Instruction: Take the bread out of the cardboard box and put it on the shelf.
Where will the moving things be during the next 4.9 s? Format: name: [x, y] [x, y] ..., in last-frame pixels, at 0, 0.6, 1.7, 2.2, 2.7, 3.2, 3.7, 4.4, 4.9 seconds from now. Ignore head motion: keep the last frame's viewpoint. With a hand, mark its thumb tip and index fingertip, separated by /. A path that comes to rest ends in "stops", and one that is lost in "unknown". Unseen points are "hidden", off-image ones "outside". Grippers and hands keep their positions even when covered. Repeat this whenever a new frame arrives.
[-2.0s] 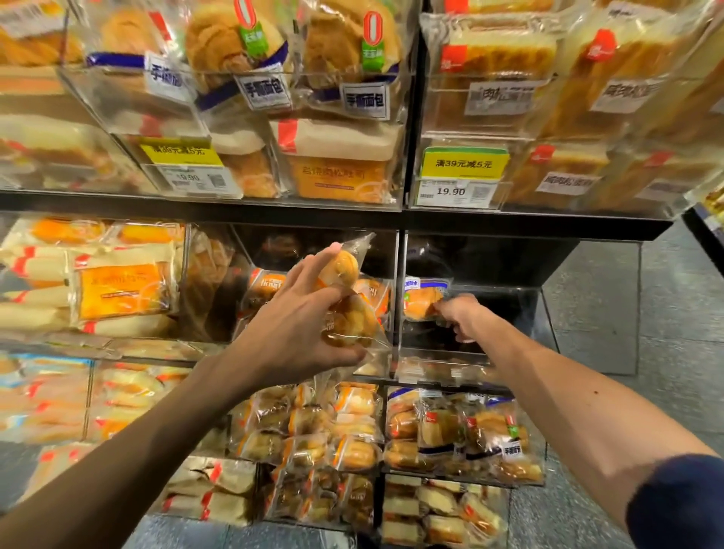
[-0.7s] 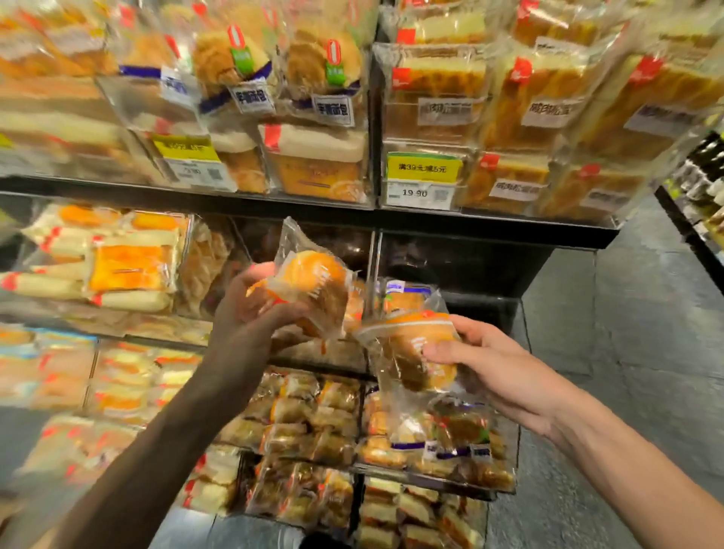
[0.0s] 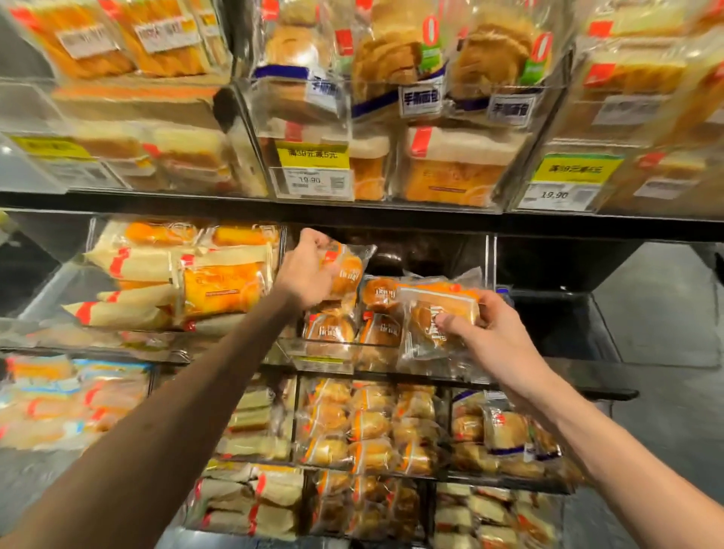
wrapped bun with orange stripe: [343, 272] [350, 278] [329, 277] stops
wrapped bun with orange stripe: [439, 318] [415, 312] [384, 283] stops
left hand: [336, 263]/[325, 247] [332, 277]/[336, 247] [380, 292]/[377, 264] [375, 284]/[368, 260] [207, 384]/[209, 335] unknown
right hand: [436, 316]/[452, 290] [412, 304]/[432, 279] [394, 285]/[407, 280] [394, 289]/[405, 272] [267, 396]/[250, 323] outside unknown

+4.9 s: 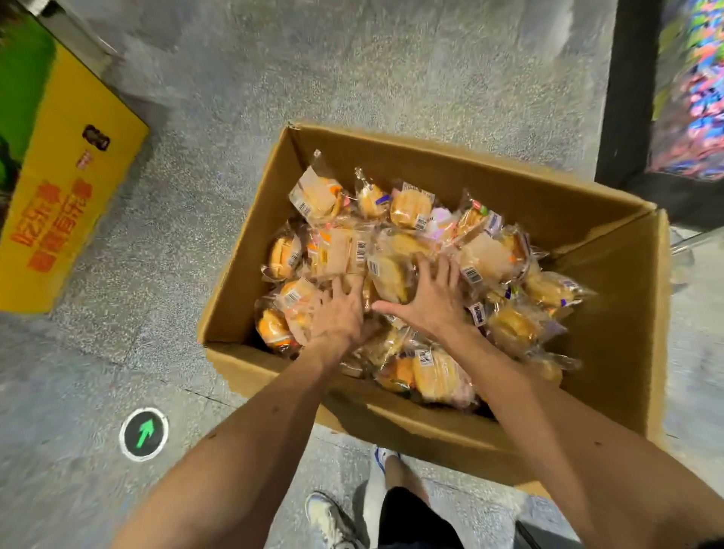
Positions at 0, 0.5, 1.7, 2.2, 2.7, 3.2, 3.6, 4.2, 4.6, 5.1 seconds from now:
wrapped bun with orange stripe: hidden [358, 305] outside hidden hidden hidden hidden hidden hidden hidden
wrapped bun with orange stripe: [391, 276] [395, 288] outside hidden hidden hidden hidden hidden hidden hidden
left hand: [380, 323]/[357, 268] [367, 327]/[353, 284] outside unknown
right hand: [374, 302]/[423, 251] [407, 312]/[423, 273] outside unknown

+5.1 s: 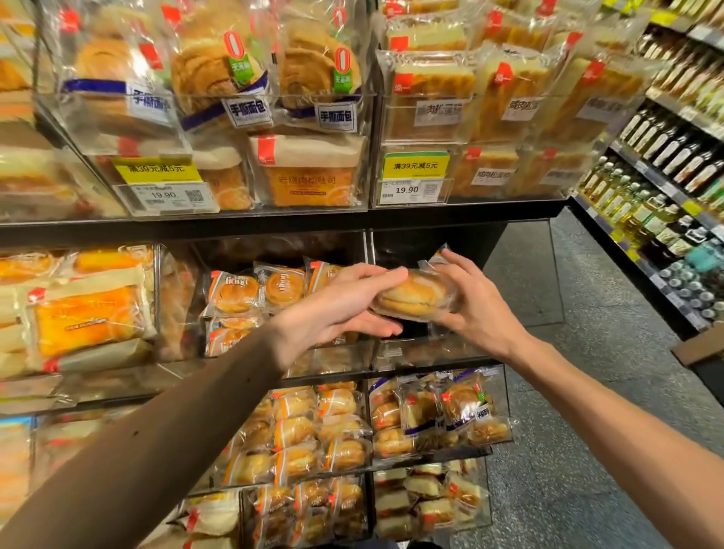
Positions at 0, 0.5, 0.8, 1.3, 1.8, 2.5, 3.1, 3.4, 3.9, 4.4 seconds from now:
wrapped bun with orange stripe: [409, 295] [349, 301] [218, 290] [222, 324] [229, 338] [180, 346] [180, 346] [180, 346] hidden hidden
wrapped bun with orange stripe: hidden [431, 293] [402, 297] [386, 303] [383, 302] [318, 316] [271, 311] [268, 299] [277, 330] [266, 331]
left hand: [410, 271]/[398, 277] [339, 315]/[329, 270] [228, 296]/[201, 244] [233, 318]/[219, 298] [210, 335]/[212, 323] [323, 317]/[315, 292] [236, 338]/[243, 277] [244, 283]/[246, 276] [271, 333]/[251, 333] [257, 320]/[234, 335]
right hand: [420, 317]/[426, 265] [418, 319]/[421, 272] [393, 324]/[394, 276] [373, 330]/[373, 281] [372, 327]/[373, 275] [320, 357]/[357, 259] [294, 326]/[297, 301] [289, 308]/[288, 275] [293, 327]/[304, 309] [281, 323]/[297, 302]

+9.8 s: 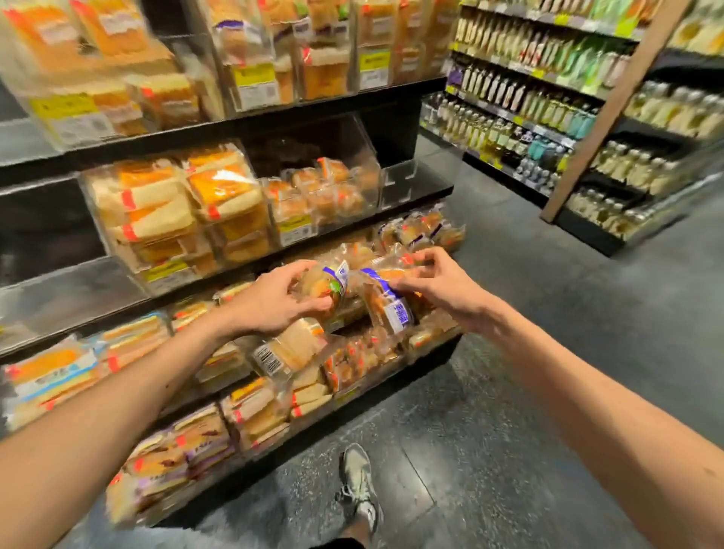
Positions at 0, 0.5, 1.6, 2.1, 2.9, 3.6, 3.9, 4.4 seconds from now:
wrapped bread with blue stripe: [387, 297] [425, 161] [404, 158] [392, 168] stops
wrapped bread with blue stripe: [326, 282] [392, 149] [402, 110] [398, 113] [419, 113] [411, 151] [408, 157] hidden
wrapped bun with orange stripe: [290, 349] [375, 198] [403, 146] [401, 148] [418, 151] [403, 160] [404, 159] [420, 105]
left hand: [337, 303]/[325, 267] [400, 159]/[394, 148] [408, 123]/[396, 115] [402, 123]/[387, 116] [431, 129]/[410, 119] [412, 133]/[394, 126] [405, 134]/[391, 128] [414, 91]/[410, 83]
right hand: [388, 284]/[409, 262] [430, 147]/[437, 150] [411, 154]/[403, 144] [398, 160]/[395, 149] [415, 126]/[412, 119] [418, 156]/[412, 148] [409, 167]/[409, 155] [420, 96]/[426, 136]

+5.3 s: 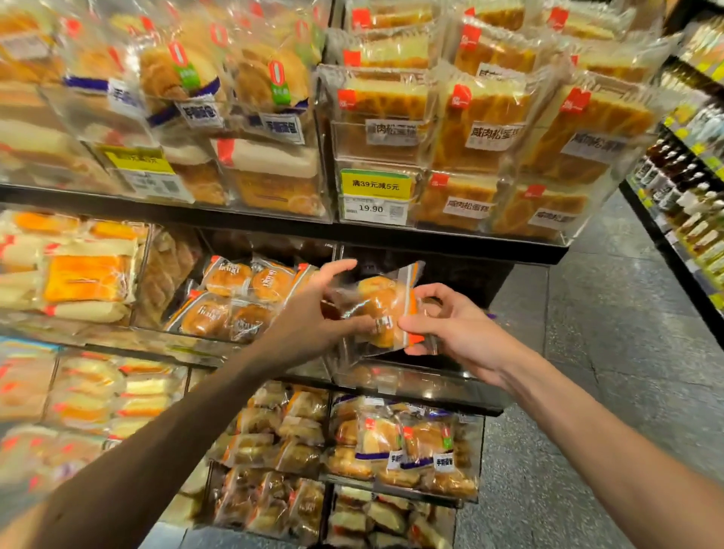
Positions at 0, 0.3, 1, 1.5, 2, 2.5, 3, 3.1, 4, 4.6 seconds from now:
wrapped bun with orange stripe: [382, 310] [290, 324] [212, 283] [209, 268] [199, 269] hidden hidden hidden hidden hidden
left hand: [375, 320]/[359, 259] [286, 321]/[293, 295] [199, 294]/[180, 259] [187, 286]/[190, 246] [182, 270]/[186, 257] outside unknown
right hand: [397, 326]/[400, 301] [293, 320]/[296, 300] [222, 293]/[264, 282] [220, 261]/[239, 261] [210, 272]/[229, 264] outside outside outside outside outside

